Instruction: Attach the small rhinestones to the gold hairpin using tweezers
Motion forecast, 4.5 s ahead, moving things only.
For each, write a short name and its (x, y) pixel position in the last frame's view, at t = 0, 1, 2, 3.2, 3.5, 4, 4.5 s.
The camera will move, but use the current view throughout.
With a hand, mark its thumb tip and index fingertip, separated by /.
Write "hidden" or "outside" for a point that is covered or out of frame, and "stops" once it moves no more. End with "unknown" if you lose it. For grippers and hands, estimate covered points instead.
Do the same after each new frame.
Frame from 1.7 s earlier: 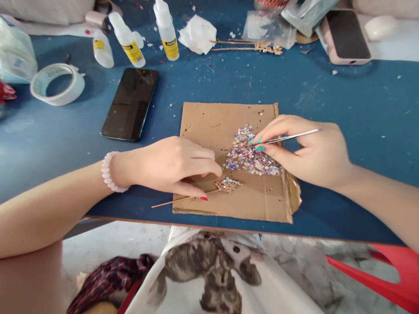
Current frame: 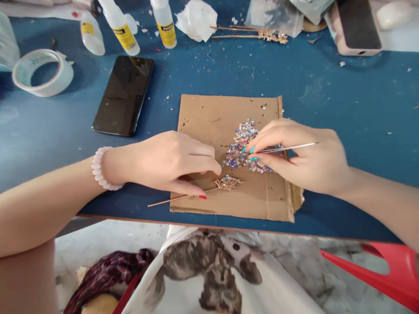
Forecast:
metal tweezers: (282, 149) (297, 149) (295, 162) (291, 172) stops
left hand: (210, 193)/(213, 175) (210, 192)/(214, 175) (205, 193)/(207, 180) (205, 190)/(201, 183) (206, 191)/(202, 183) (205, 191)/(199, 183) (204, 186)/(195, 186)
right hand: (251, 152)/(253, 157) (264, 149)/(263, 159) (262, 159)/(263, 171) (261, 169)/(260, 178) (260, 169)/(259, 178) (258, 169)/(258, 178) (257, 175)/(259, 182)

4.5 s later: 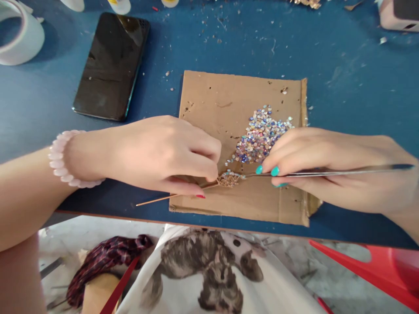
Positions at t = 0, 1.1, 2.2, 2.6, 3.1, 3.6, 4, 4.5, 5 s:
metal tweezers: (327, 172) (323, 174) (323, 175) (320, 176) (318, 176) (333, 153) (369, 77) (350, 69) (330, 78)
gold hairpin with rhinestones: (211, 186) (214, 179) (215, 179) (215, 179) (215, 179) (215, 178) (214, 176) (212, 177) (210, 176)
left hand: (209, 184)/(198, 183) (206, 172)/(201, 178) (208, 180)/(201, 177) (209, 179)/(199, 176) (210, 178)/(200, 177) (206, 178)/(201, 181) (204, 178)/(203, 181) (204, 175)/(204, 179) (203, 173)/(203, 178)
right hand: (277, 175)/(279, 184) (275, 173)/(274, 181) (277, 174)/(275, 182) (273, 176)/(269, 181) (279, 178)/(270, 183) (275, 159)/(278, 163) (316, 88)/(315, 86) (316, 72)/(309, 76) (302, 82)/(295, 90)

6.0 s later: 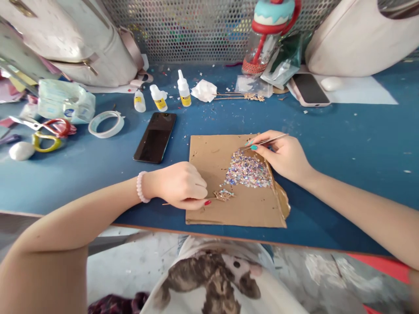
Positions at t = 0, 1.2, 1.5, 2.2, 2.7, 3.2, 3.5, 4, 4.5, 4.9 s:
metal tweezers: (264, 142) (268, 140) (268, 141) (268, 142) (269, 142) (270, 142) (270, 144) (276, 169) (273, 193) (271, 199)
right hand: (253, 145)/(251, 146) (254, 144)/(253, 146) (253, 145)/(251, 148) (252, 146)/(251, 149) (253, 145)/(252, 148) (253, 146)/(252, 148) (252, 147)/(251, 150) (257, 169)/(253, 173) (254, 193)/(254, 198) (252, 194)/(251, 199)

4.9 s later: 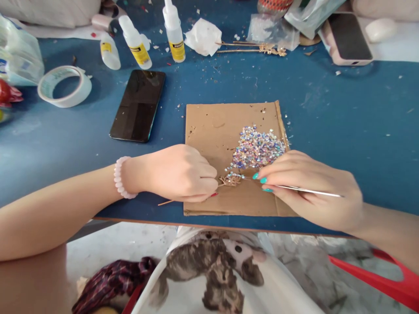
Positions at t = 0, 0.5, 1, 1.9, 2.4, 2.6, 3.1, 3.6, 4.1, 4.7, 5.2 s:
metal tweezers: (293, 188) (292, 188) (292, 187) (292, 187) (292, 183) (301, 174) (321, 122) (310, 134) (304, 143) (306, 132) (304, 141)
left hand: (217, 188)/(192, 190) (216, 186)/(191, 190) (216, 186)/(191, 190) (216, 187)/(191, 190) (215, 187)/(191, 189) (216, 187)/(190, 189) (216, 188)/(190, 189) (216, 191)/(189, 193) (217, 206)/(191, 197) (215, 201)/(200, 198) (213, 198)/(201, 198)
right hand: (265, 181)/(265, 188) (265, 180)/(264, 187) (266, 180)/(263, 190) (265, 181)/(263, 190) (262, 178)/(262, 188) (270, 168)/(270, 178) (292, 127)/(291, 128) (285, 139)/(280, 141) (279, 147)/(277, 149) (285, 134)/(278, 137) (280, 143)/(277, 147)

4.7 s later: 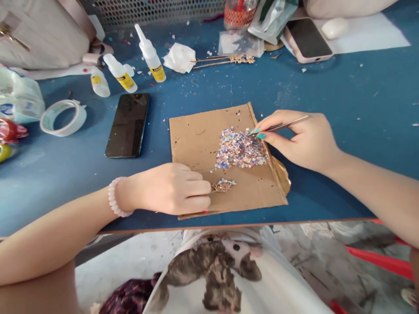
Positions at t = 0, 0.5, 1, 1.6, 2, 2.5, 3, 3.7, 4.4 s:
metal tweezers: (278, 127) (276, 135) (277, 136) (278, 134) (282, 131) (287, 130) (282, 135) (284, 125) (282, 125)
right hand: (261, 132)/(255, 136) (257, 141)/(255, 144) (258, 142)/(256, 145) (258, 139)/(254, 142) (260, 139)/(257, 142) (265, 137)/(261, 139) (261, 140)/(257, 144) (263, 131)/(259, 134) (263, 130)/(259, 134)

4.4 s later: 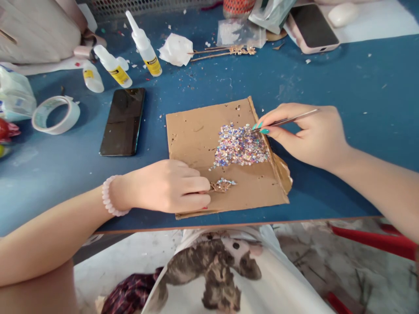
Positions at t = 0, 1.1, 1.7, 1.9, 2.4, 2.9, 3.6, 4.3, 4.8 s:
metal tweezers: (284, 120) (287, 127) (305, 125) (297, 132) (292, 131) (291, 130) (294, 127) (291, 128) (294, 123)
right hand: (263, 126)/(259, 130) (264, 133)/(259, 138) (275, 136)/(275, 138) (275, 137)/(273, 142) (270, 135)/(269, 140) (267, 134)/(266, 138) (269, 132)/(269, 136) (267, 131)/(266, 136) (269, 129)/(268, 132)

